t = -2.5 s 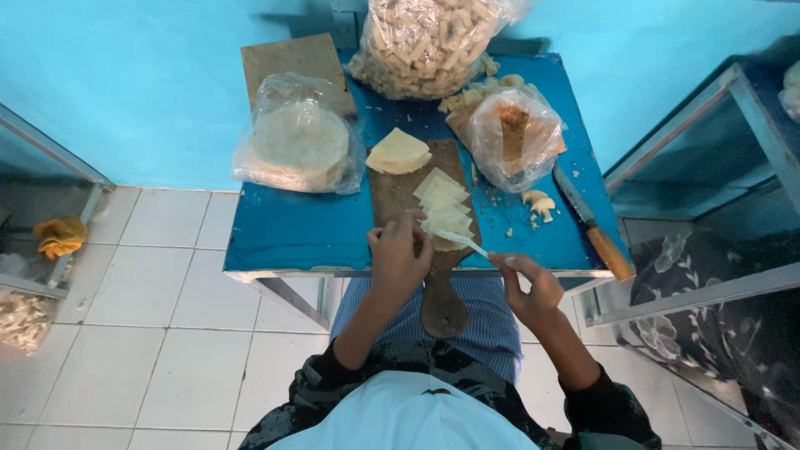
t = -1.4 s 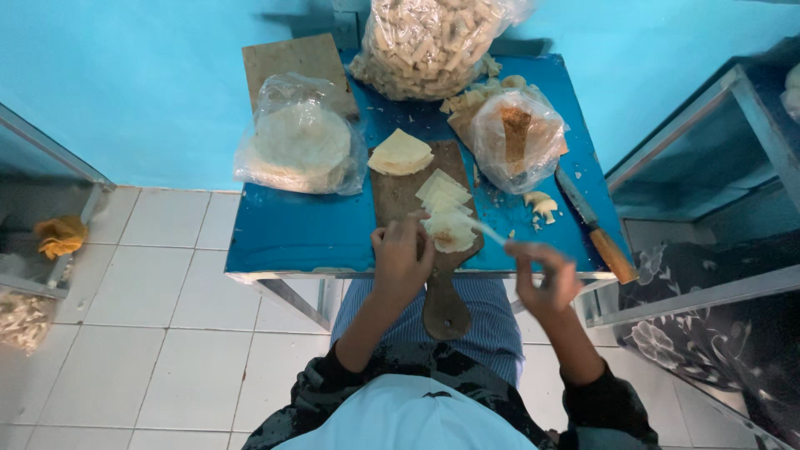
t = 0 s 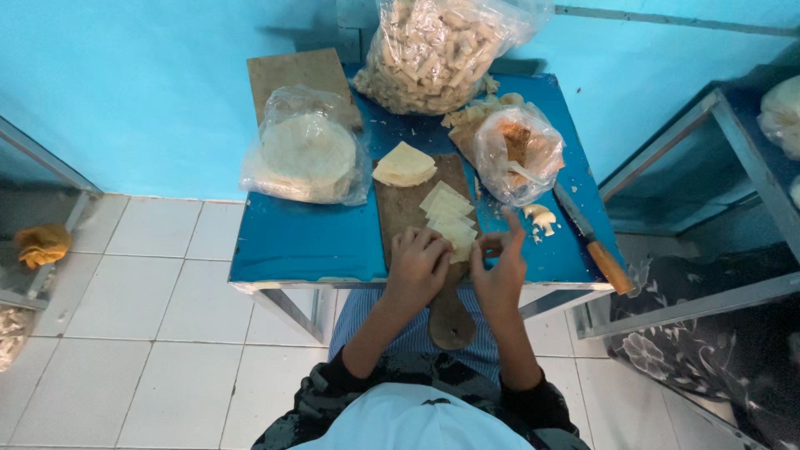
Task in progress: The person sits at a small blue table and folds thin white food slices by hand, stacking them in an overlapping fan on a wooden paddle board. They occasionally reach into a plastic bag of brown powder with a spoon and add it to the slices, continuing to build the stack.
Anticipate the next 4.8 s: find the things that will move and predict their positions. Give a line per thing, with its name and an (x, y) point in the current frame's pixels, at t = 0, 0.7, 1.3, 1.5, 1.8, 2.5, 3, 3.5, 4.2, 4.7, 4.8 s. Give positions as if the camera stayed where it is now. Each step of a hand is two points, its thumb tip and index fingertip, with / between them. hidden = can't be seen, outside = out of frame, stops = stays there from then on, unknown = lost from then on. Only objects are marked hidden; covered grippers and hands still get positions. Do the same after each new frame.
thin white pastry wrapper: (458, 249) (454, 256) (452, 249) (448, 246) (450, 246) (448, 242) (445, 240) (434, 222) (455, 231) hidden hidden
left hand: (448, 255)/(446, 251) (447, 257)/(445, 249) (442, 251)/(443, 245) (439, 247)/(441, 239) (441, 245)/(441, 241) (437, 242)/(439, 237) (435, 241)/(435, 232) (414, 217)/(410, 196) (450, 233)/(432, 197) (430, 229)/(420, 209) (431, 230)/(423, 212)
right hand: (473, 247)/(506, 211) (462, 266)/(480, 221) (457, 249)/(465, 212) (455, 244)/(462, 200) (457, 252)/(464, 205) (456, 241)/(456, 193) (453, 237)/(453, 201) (448, 227)/(448, 203) (473, 230)/(492, 189) (553, 47)/(594, 1) (557, 100)/(574, 71)

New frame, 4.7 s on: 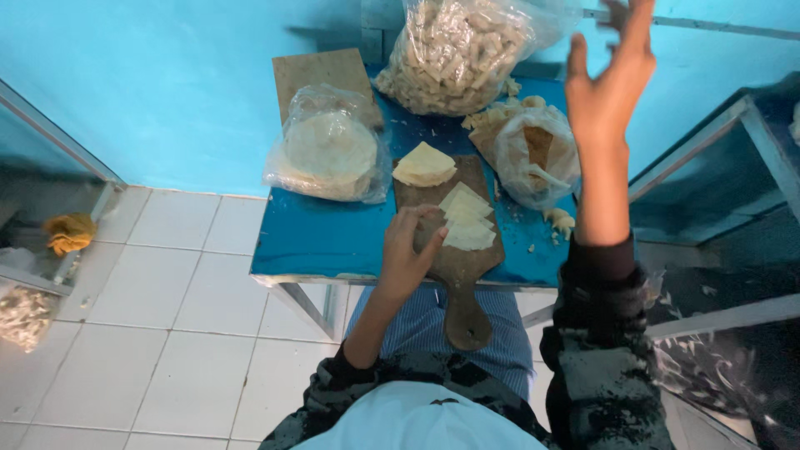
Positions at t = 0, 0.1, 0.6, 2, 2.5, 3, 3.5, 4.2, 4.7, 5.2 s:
white plastic spoon: (539, 172) (539, 172) (542, 162) (551, 178) (476, 230) (468, 234) (536, 178) (531, 169) stops
left hand: (445, 230)/(436, 210) (446, 231)/(438, 213) (452, 239)/(444, 221) (446, 248)/(436, 237) (441, 240)/(439, 234) (436, 243)/(433, 227) (452, 241)/(453, 230) (455, 245)/(448, 237) (453, 244)/(452, 232) (451, 252)/(451, 243)
right hand: (576, 51)/(620, 4) (578, 104)/(596, 75) (551, 161)/(550, 145) (577, 185)/(604, 162) (506, 240)/(523, 210) (507, 243)/(514, 231) (534, 204)/(547, 180) (471, 243)/(488, 212) (466, 250)/(478, 221) (469, 256)/(473, 209)

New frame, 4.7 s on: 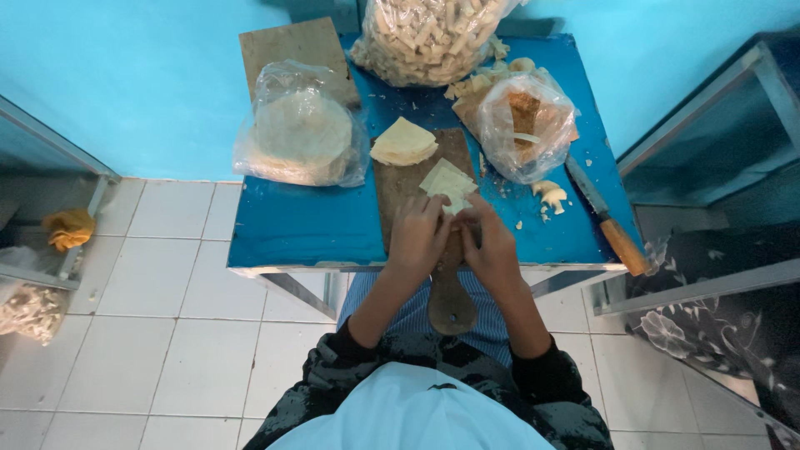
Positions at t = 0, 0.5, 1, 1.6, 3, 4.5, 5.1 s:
thin white pastry wrapper: (455, 219) (452, 222) (453, 219) (451, 213) (452, 204) (448, 196) (443, 185)
left hand: (448, 219)/(446, 206) (447, 228)/(446, 218) (447, 220)/(445, 215) (443, 214)/(443, 210) (438, 216)/(443, 207) (440, 201)/(440, 196) (439, 203)/(430, 160)
right hand: (462, 225)/(472, 195) (465, 230)/(466, 183) (461, 224)/(466, 184) (461, 217)/(461, 189) (461, 207)/(458, 174) (456, 200)/(453, 171) (452, 191)/(450, 153)

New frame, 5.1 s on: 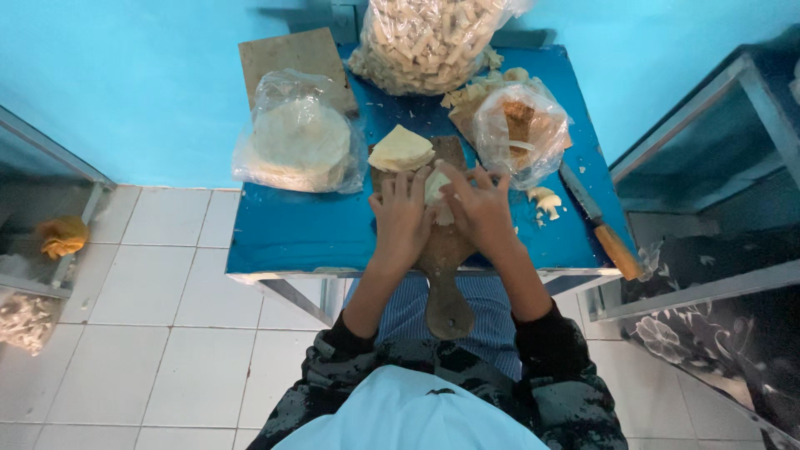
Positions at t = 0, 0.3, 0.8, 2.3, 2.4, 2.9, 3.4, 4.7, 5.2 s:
white plastic spoon: (520, 144) (520, 144) hidden hidden hidden (539, 137) (554, 149) (467, 209) (460, 216)
thin white pastry wrapper: (439, 193) (457, 186) (501, 162) hidden hidden hidden hidden hidden hidden
left hand: (435, 211)/(426, 168) (451, 205)/(434, 165) (445, 208)/(420, 168) (440, 211)/(430, 190) (440, 211)/(431, 190) (444, 214)/(428, 195) (438, 217)/(431, 204) (427, 206)/(424, 189) (427, 209)/(424, 190)
right hand: (448, 198)/(446, 162) (463, 194)/(486, 151) (497, 174)/(536, 137) (534, 124)/(540, 106) (528, 125)/(534, 105) (541, 136)/(556, 113) (592, 157)/(615, 142) (494, 233)/(495, 227) (489, 238)/(487, 231)

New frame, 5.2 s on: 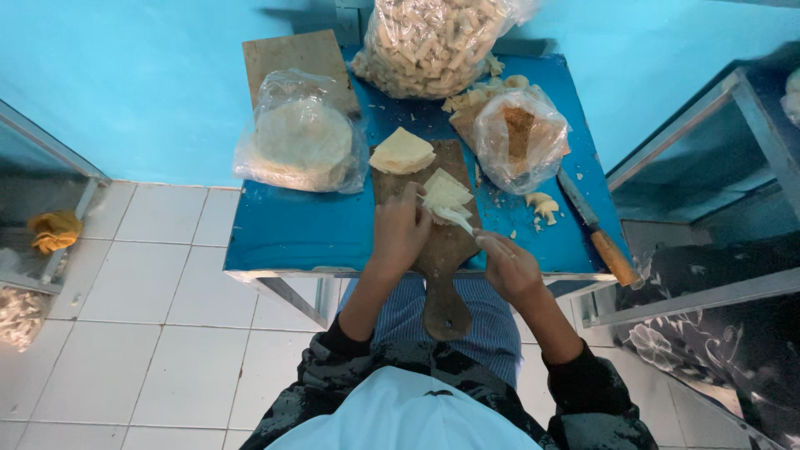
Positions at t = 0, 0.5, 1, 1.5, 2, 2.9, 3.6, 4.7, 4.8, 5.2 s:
white plastic spoon: (458, 220) (468, 216) (518, 153) stops
thin white pastry wrapper: (448, 212) (448, 212) (452, 214) (452, 214) (455, 212) (449, 208) (447, 209) (445, 199) stops
left hand: (425, 212)/(423, 194) (427, 212)/(425, 191) (432, 210)/(432, 189) (439, 208)/(444, 193) (443, 218)/(447, 194) (442, 218)/(449, 195) (446, 217)/(445, 167) (440, 211)/(445, 174) (440, 208)/(445, 173) (434, 201)/(439, 189)
right hand: (487, 242)/(484, 236) (500, 238)/(501, 236) (559, 184)/(578, 177) (467, 215)/(480, 187) (470, 211)/(482, 183) (463, 228)/(460, 197) (457, 221)/(461, 201) (451, 213)/(452, 182) (450, 210)/(449, 179) (452, 203)/(449, 173)

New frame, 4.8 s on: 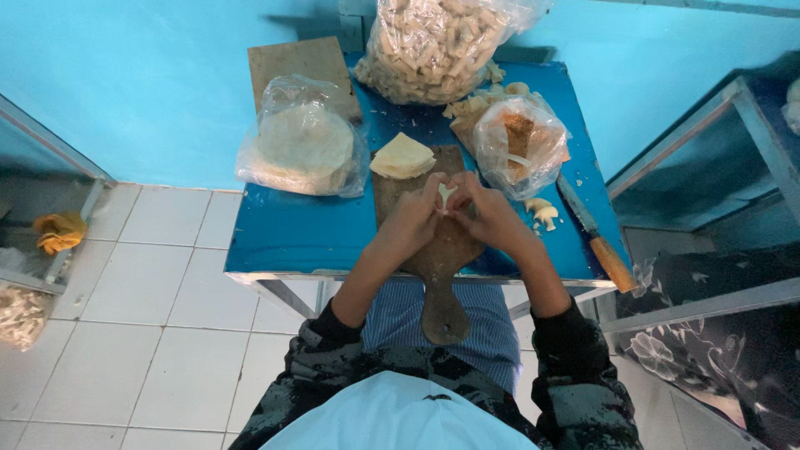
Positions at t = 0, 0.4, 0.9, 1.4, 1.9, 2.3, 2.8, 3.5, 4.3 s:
thin white pastry wrapper: (445, 202) (445, 200) (443, 197) (445, 197) (445, 196) (445, 201) (444, 200) (440, 182) (523, 153)
left hand: (441, 213)/(446, 179) (435, 206)/(440, 194) (432, 205)/(433, 203) (433, 209)/(431, 203) (434, 206)/(435, 203) (437, 207)/(435, 203) (436, 206)/(433, 201) (432, 184)/(432, 176) (448, 181)/(439, 145)
right hand: (451, 215)/(450, 185) (453, 209)/(450, 179) (450, 208)/(456, 175) (445, 208)/(452, 186) (439, 211)/(448, 181) (449, 210)/(453, 184) (451, 205)/(459, 177) (448, 196)/(453, 178) (519, 162)/(546, 146)

